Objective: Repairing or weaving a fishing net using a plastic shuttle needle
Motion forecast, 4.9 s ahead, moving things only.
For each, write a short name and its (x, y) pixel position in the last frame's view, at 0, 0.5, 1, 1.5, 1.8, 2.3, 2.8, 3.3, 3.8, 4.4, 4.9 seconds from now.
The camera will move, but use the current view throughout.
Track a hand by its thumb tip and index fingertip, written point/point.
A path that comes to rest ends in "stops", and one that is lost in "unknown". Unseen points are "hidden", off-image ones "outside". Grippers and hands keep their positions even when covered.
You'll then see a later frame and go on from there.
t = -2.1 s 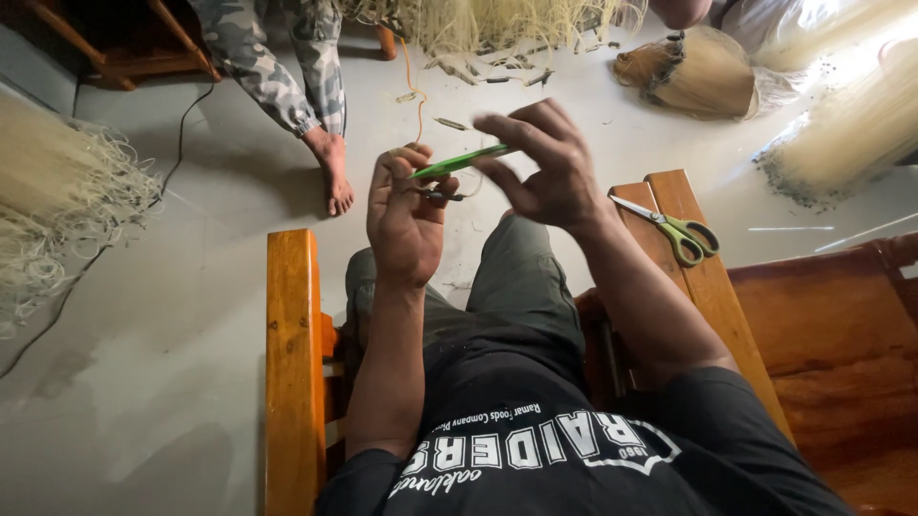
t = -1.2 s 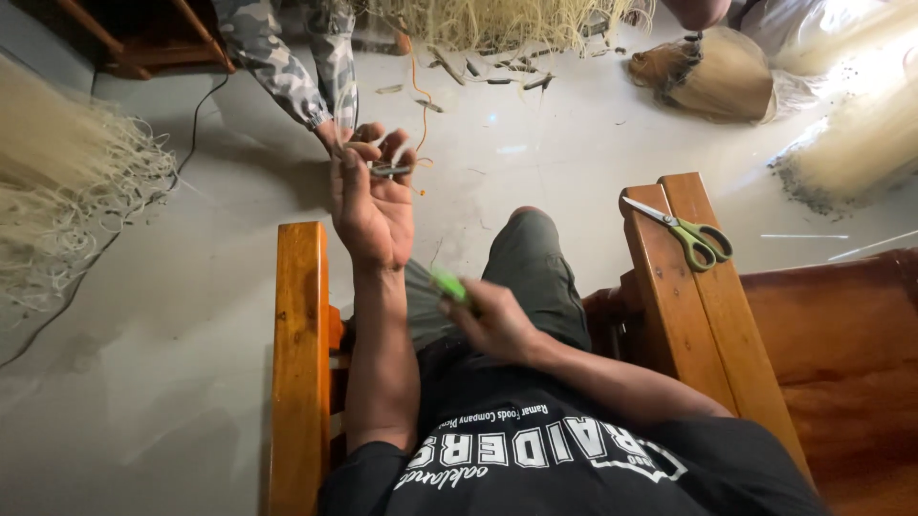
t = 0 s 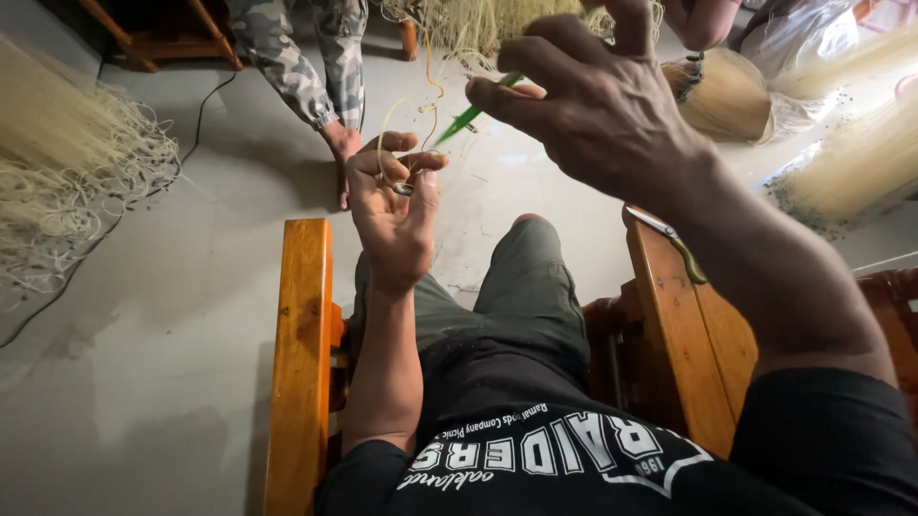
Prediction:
green plastic shuttle needle: (509, 80) (494, 294) (505, 320) (525, 284) (590, 324) (599, 353) (531, 367) (525, 378) (523, 153) (479, 158) (598, 178)
fishing net edge with metal sinkers: (399, 186) (420, 187) (407, 189) (395, 183) (394, 182) (398, 182) (403, 182) (420, 201) (409, 202) (434, 199) (430, 173)
left hand: (425, 177)/(406, 180) (422, 189)/(402, 183) (420, 190)/(395, 192) (408, 184)/(383, 187) (406, 183)/(382, 186) (413, 181)/(385, 186) (421, 181)/(393, 192) (455, 196)/(410, 200) (379, 174)/(389, 204) (405, 165)/(410, 179) (410, 144)/(422, 154)
right hand: (523, 78)/(477, 87) (501, 293)/(468, 284) (498, 334)/(492, 331) (513, 304)/(504, 284) (558, 344)/(537, 329) (559, 370)/(534, 363) (510, 377)/(486, 379) (522, 386)/(494, 378) (493, 157)/(491, 138) (464, 172)/(471, 134) (627, 198)/(570, 162)

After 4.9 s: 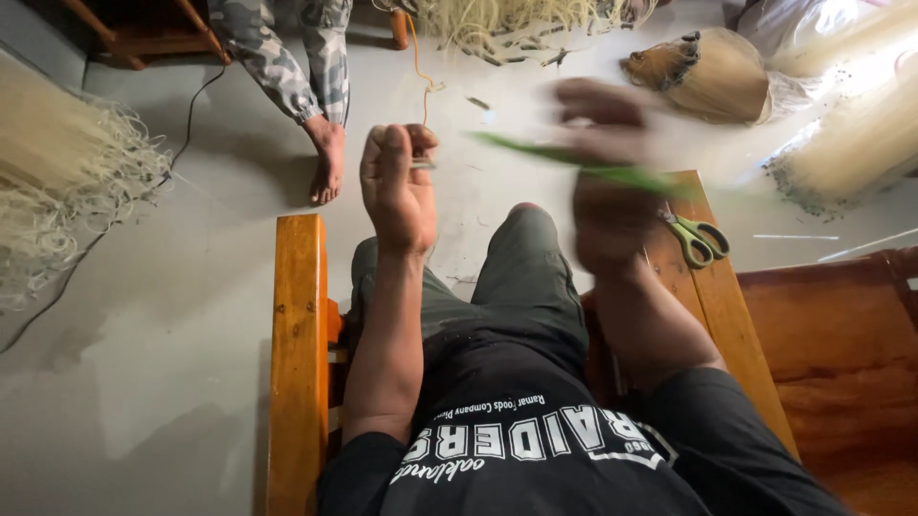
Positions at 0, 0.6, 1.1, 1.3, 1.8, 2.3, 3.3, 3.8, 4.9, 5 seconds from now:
green plastic shuttle needle: (588, 163) (551, 285) (540, 304) (536, 206) (531, 136) (514, 136) (511, 126) (511, 132) (513, 137) (511, 139)
fishing net edge with metal sinkers: (419, 163) (392, 159) (408, 165) (414, 176) (422, 196) (428, 196) (438, 187) (441, 191) stops
left hand: (397, 134)/(410, 144) (376, 132)/(370, 149) (394, 144)/(376, 156) (408, 171)/(390, 169) (415, 199)/(404, 192) (420, 198)/(410, 188) (427, 189)/(418, 179) (429, 192)/(419, 182) (436, 194)/(426, 187) (439, 193)/(429, 185)
right hand: (618, 183)/(559, 148) (541, 297)/(530, 284) (528, 313)/(499, 287) (539, 225)/(510, 164) (481, 147)/(494, 135) (480, 150)/(492, 140) (485, 131)/(496, 126) (485, 138)/(495, 134) (489, 144)/(498, 140) (487, 147)/(495, 144)

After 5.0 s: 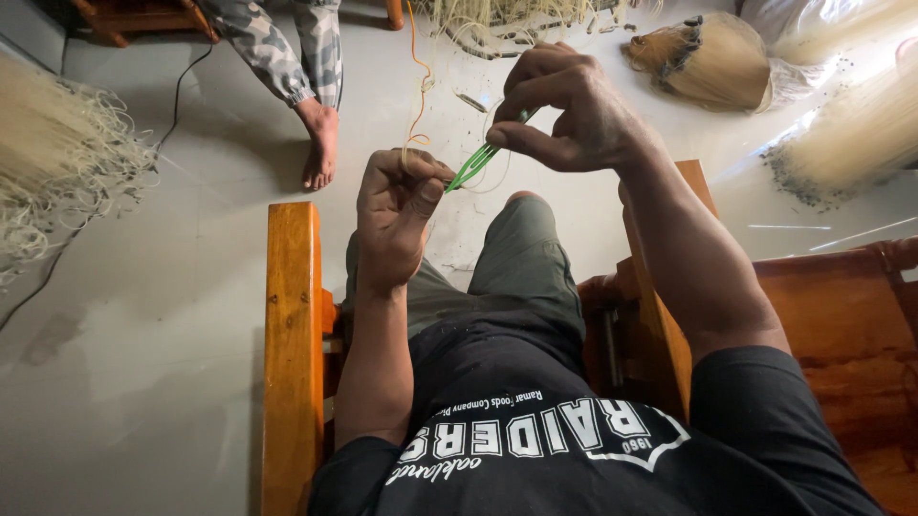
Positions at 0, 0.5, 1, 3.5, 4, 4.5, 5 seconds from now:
green plastic shuttle needle: (512, 126) (465, 180) (694, 241) (555, 175) (534, 190) (505, 128) (471, 85)
fishing net edge with metal sinkers: (442, 183) (429, 162) (432, 145) (422, 166) (424, 162) (434, 159) (436, 162)
left hand: (436, 182)/(426, 173) (456, 166)/(442, 152) (423, 143)/(418, 136) (432, 173)/(425, 167) (436, 171)/(425, 166) (437, 173)/(431, 166) (440, 176)/(437, 177)
right hand: (487, 133)/(495, 130) (460, 233)/(448, 179) (691, 254)/(596, 253) (542, 129)/(526, 135) (517, 207)/(514, 200) (460, 143)/(448, 133) (438, 101)/(440, 109)

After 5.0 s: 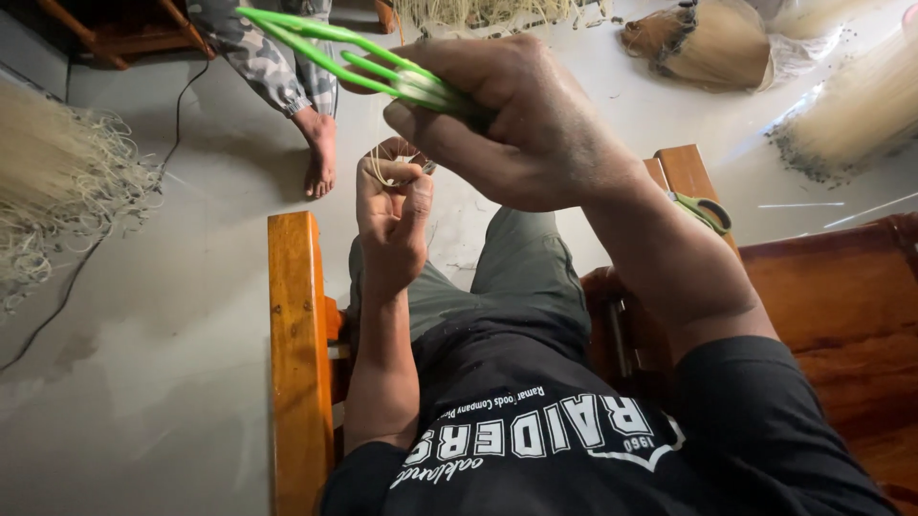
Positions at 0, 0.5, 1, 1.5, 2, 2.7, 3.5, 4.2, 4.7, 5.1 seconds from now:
green plastic shuttle needle: (430, 90) (439, 67) (445, 139) (507, 236) (521, 132) (448, 167) (820, 161) (552, 305) (508, 329) (515, 306)
fishing net edge with metal sinkers: (416, 166) (425, 171) (409, 175) (425, 174) (420, 178) (448, 184) (436, 169) (416, 164) (410, 169) (410, 170)
left hand: (421, 180)/(418, 181) (424, 182)/(416, 177) (434, 191)/(423, 185) (405, 160)/(411, 170) (394, 157)/(410, 170) (431, 170)/(438, 178) (419, 161)/(422, 167) (423, 169)/(404, 172) (442, 163)/(417, 178) (435, 168)/(413, 181)
right hand: (397, 109)/(402, 116) (397, 76)/(354, 61) (400, 156)/(375, 127) (535, 257)/(474, 188) (500, 134)/(506, 119) (445, 208)/(455, 138) (789, 195)/(774, 153) (537, 308)/(516, 294) (493, 325)/(470, 317) (503, 314)/(476, 301)

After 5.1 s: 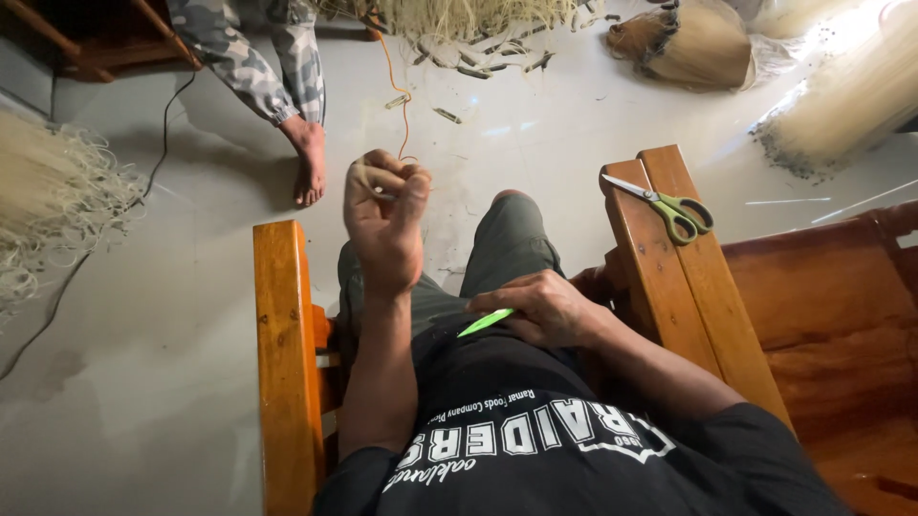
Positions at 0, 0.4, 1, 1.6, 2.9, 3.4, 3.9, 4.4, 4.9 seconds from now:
green plastic shuttle needle: (505, 312) (524, 313) (499, 146) (445, 149) (543, 255) (516, 290) (559, 281) (490, 218) (426, 207)
fishing net edge with metal sinkers: (396, 181) (386, 192) (404, 186) (408, 197) (420, 186) (418, 186) (452, 172) (499, 176) (426, 165)
left hand: (421, 178)/(399, 191) (403, 198)/(381, 193) (378, 169)/(390, 179) (366, 166)/(387, 183) (398, 169)/(406, 180) (447, 163)/(422, 192) (450, 176)/(438, 179) (505, 197)/(491, 186) (410, 168)/(407, 165)
right hand: (493, 321)/(466, 309) (507, 317)/(485, 308) (489, 153)/(471, 109) (457, 202)/(462, 137) (528, 263)/(516, 274) (508, 302)/(510, 316) (536, 288)/(540, 306) (511, 245)/(497, 220) (671, 222)/(666, 205)

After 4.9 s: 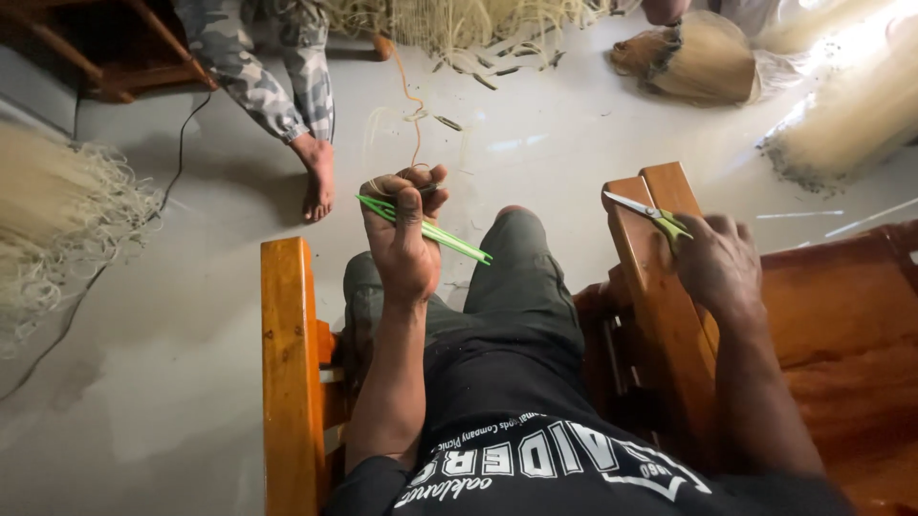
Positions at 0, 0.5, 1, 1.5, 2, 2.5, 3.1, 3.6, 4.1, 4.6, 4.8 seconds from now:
green plastic shuttle needle: (426, 229) (414, 230) (447, 212) (458, 201) (461, 214) (469, 213) (470, 216) (401, 200) (409, 201) (575, 195) (578, 166)
green-handled scissors: (663, 219) (665, 215) (663, 171) (563, 166) (565, 169) (563, 170) (565, 173) (654, 150) (669, 230) (661, 218) (661, 218)
fishing net edge with metal sinkers: (426, 188) (423, 193) (466, 174) (482, 171) (487, 178) (493, 179) (497, 182) (415, 154) (426, 164) (597, 150) (593, 138)
left hand: (410, 191)/(407, 188) (413, 193)/(406, 192) (458, 174)/(455, 174) (474, 169)/(471, 170) (472, 171)/(468, 175) (483, 174)/(477, 174) (487, 177)/(484, 178) (401, 143)/(390, 149) (409, 149)/(401, 153) (598, 165)/(589, 152) (604, 154)/(591, 134)
right hand: (674, 239)/(669, 222) (690, 242)/(682, 216) (659, 209)/(667, 164) (579, 182)/(574, 149) (587, 178)/(577, 148) (589, 180)/(577, 149) (588, 179)/(577, 153) (651, 179)/(674, 149) (686, 250)/(677, 233) (641, 201)/(644, 174) (593, 200)/(607, 147)

